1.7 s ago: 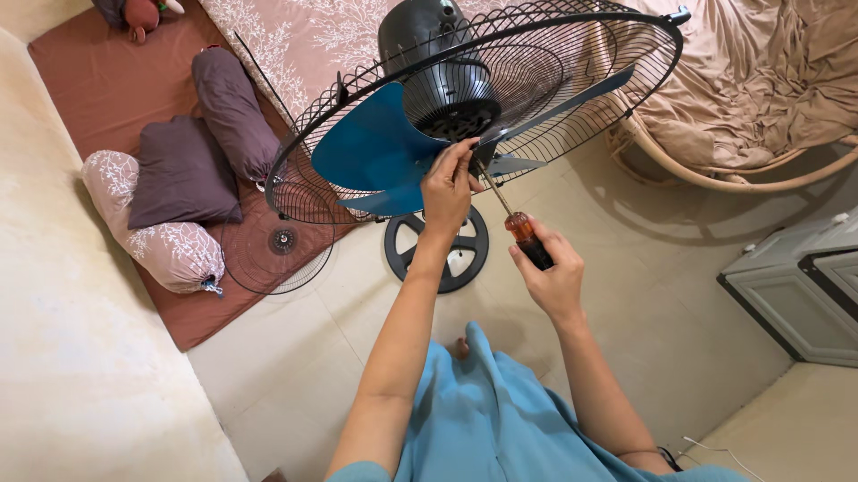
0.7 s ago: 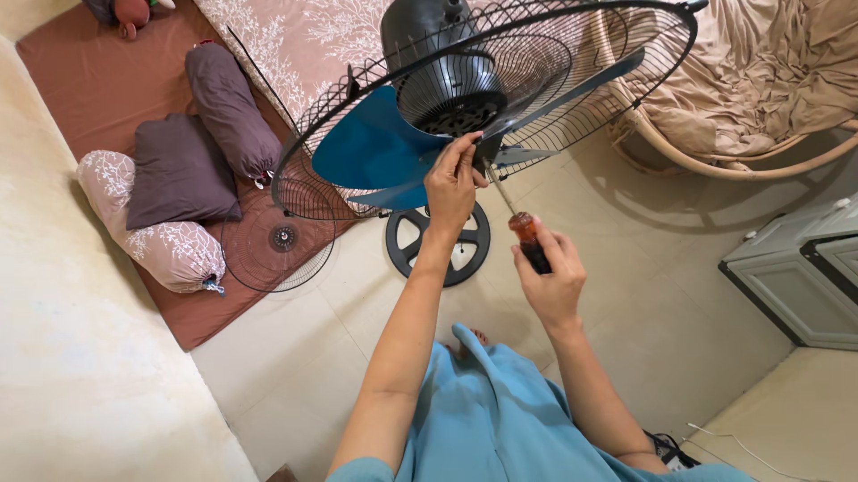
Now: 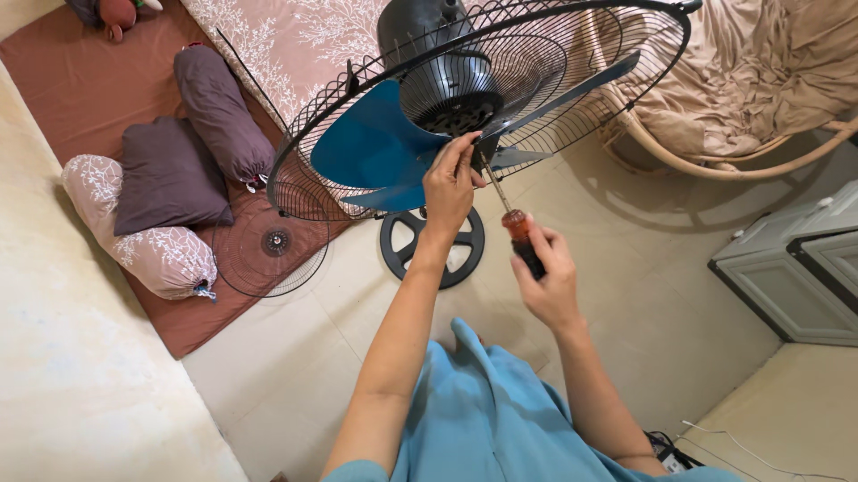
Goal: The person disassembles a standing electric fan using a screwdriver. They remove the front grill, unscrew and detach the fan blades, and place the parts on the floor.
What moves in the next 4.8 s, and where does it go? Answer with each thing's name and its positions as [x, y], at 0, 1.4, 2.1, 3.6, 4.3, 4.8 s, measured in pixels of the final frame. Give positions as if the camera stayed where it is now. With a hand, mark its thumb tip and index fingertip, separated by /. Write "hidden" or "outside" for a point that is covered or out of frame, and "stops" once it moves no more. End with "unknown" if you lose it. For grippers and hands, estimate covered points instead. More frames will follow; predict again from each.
screwdriver with orange and black handle: [513, 220] [501, 227] [500, 247] [507, 224] [494, 216] [502, 241]
blue fan blade: [571, 95] [543, 85] [559, 100] [485, 82] [440, 85] [448, 107]
black fan hub with blue blades: [484, 147] [469, 150] [496, 171] [479, 151] [456, 149] [469, 163]
left hand: [473, 148]/[479, 135] [452, 151]/[458, 139] [454, 169]/[455, 159] [448, 156]/[460, 159] [449, 152]/[442, 144] [452, 172]/[447, 163]
right hand: [514, 260]/[531, 220] [523, 261]/[514, 243] [516, 287]/[519, 247] [509, 267]/[529, 236] [505, 249]/[510, 228] [510, 273]/[524, 251]

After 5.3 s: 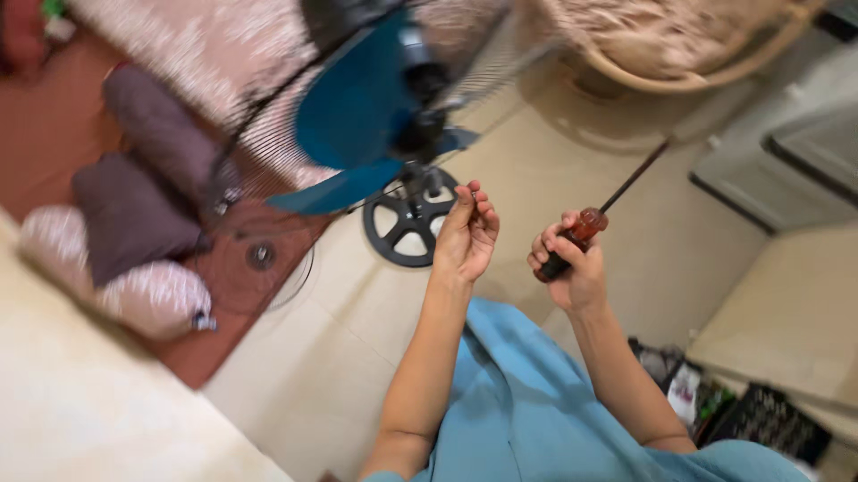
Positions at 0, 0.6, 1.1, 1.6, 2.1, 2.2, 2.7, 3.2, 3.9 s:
screwdriver with orange and black handle: [594, 220] outside outside outside [708, 225] [638, 220] [494, 206] [478, 182] [478, 178]
blue fan blade: [355, 100] [355, 100] [355, 100] [355, 100] [355, 100] [355, 100] [350, 115] [393, 73] [394, 65]
left hand: [461, 191]/[474, 188] [846, 276]/[846, 276] outside outside [578, 168]/[580, 161] [510, 170]/[512, 161] [382, 148]/[364, 139] [393, 129]/[391, 121] [399, 124]/[398, 118]
right hand: [558, 244]/[566, 224] outside outside outside [675, 268]/[699, 229] [622, 262]/[638, 218] [508, 238]/[507, 204] [490, 213]/[490, 176] [488, 211]/[492, 171]

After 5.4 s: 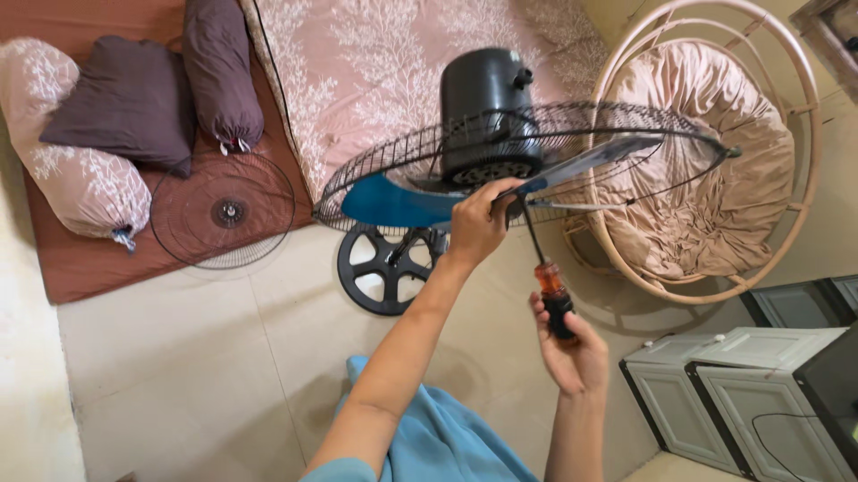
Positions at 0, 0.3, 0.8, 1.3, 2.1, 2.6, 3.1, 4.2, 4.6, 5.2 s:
screwdriver with orange and black handle: [546, 272] [534, 274] [520, 282] [522, 277] [544, 210] [553, 206] [600, 266] outside outside [761, 425]
blue fan blade: [583, 161] [551, 162] [551, 171] [540, 171] [526, 182] [538, 182] stops
black fan hub with blue blades: [509, 204] [516, 211] [521, 214] [517, 217] [518, 218] [526, 210] [530, 217] stops
left hand: [510, 196]/[515, 183] [501, 198]/[498, 187] [496, 203]/[495, 201] [495, 206]/[494, 202] [496, 210]/[497, 209] [497, 213]/[497, 209] [499, 277]/[496, 260] outside outside [649, 346]/[647, 344]
right hand: [565, 317]/[548, 290] [535, 318]/[555, 293] [505, 320]/[532, 294] [512, 304]/[540, 281] [511, 210]/[526, 206] [517, 206]/[534, 204] [555, 271]/[574, 268] outside outside [748, 445]/[737, 415]

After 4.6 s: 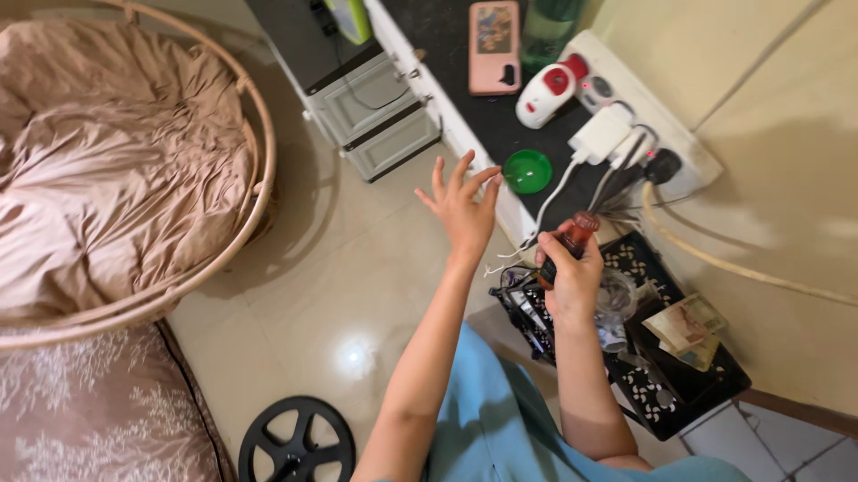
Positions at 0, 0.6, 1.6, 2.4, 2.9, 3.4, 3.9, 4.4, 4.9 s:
screwdriver with orange and black handle: [586, 222] [284, 372] outside outside outside outside outside outside outside
left hand: [501, 183]/[499, 175] [236, 460]/[239, 449] outside outside outside outside outside outside outside
right hand: [544, 237]/[562, 230] [306, 396]/[287, 376] outside outside outside outside outside outside outside

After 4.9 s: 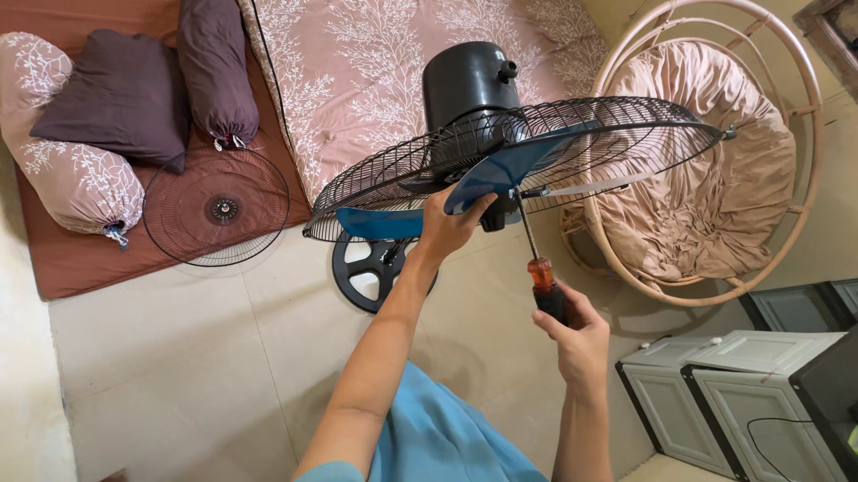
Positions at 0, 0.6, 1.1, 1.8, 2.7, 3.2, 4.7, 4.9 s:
screwdriver with orange and black handle: [539, 268] [531, 270] [516, 260] [517, 266] [541, 408] [483, 430] [388, 345] [395, 348]
blue fan blade: [509, 165] [506, 165] [473, 175] [450, 180] [365, 321] [372, 386] [337, 343] [329, 345]
black fan hub with blue blades: [497, 209] [498, 211] [496, 209] [500, 207] [497, 254] stops
left hand: [492, 196]/[487, 186] [492, 198]/[489, 194] [487, 197]/[481, 192] [486, 204]/[470, 198] [419, 373]/[415, 373] [389, 415]/[378, 408] [342, 358]/[338, 353] [336, 358]/[330, 356]
right hand: [537, 313]/[556, 279] [528, 300]/[537, 282] [505, 275]/[528, 254] [505, 278]/[527, 260] [526, 396]/[524, 402] [465, 430]/[464, 427] [391, 344]/[393, 343] [395, 348]/[399, 348]

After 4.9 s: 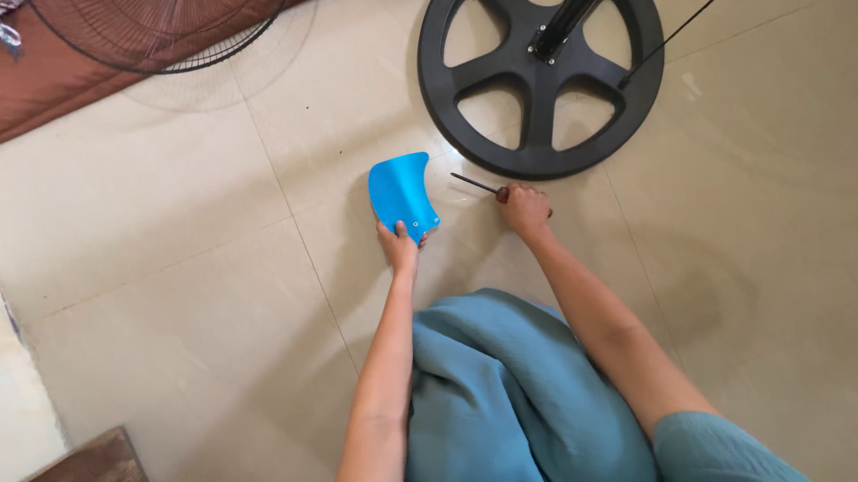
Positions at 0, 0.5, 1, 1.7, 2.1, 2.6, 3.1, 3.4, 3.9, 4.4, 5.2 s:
screwdriver with orange and black handle: [503, 194] [540, 206] outside hidden hidden hidden hidden hidden hidden hidden hidden
left hand: [400, 219]/[390, 215] [442, 227]/[426, 220] outside unknown
right hand: [504, 194]/[510, 194] [525, 210]/[532, 210] outside/[851, 467] unknown

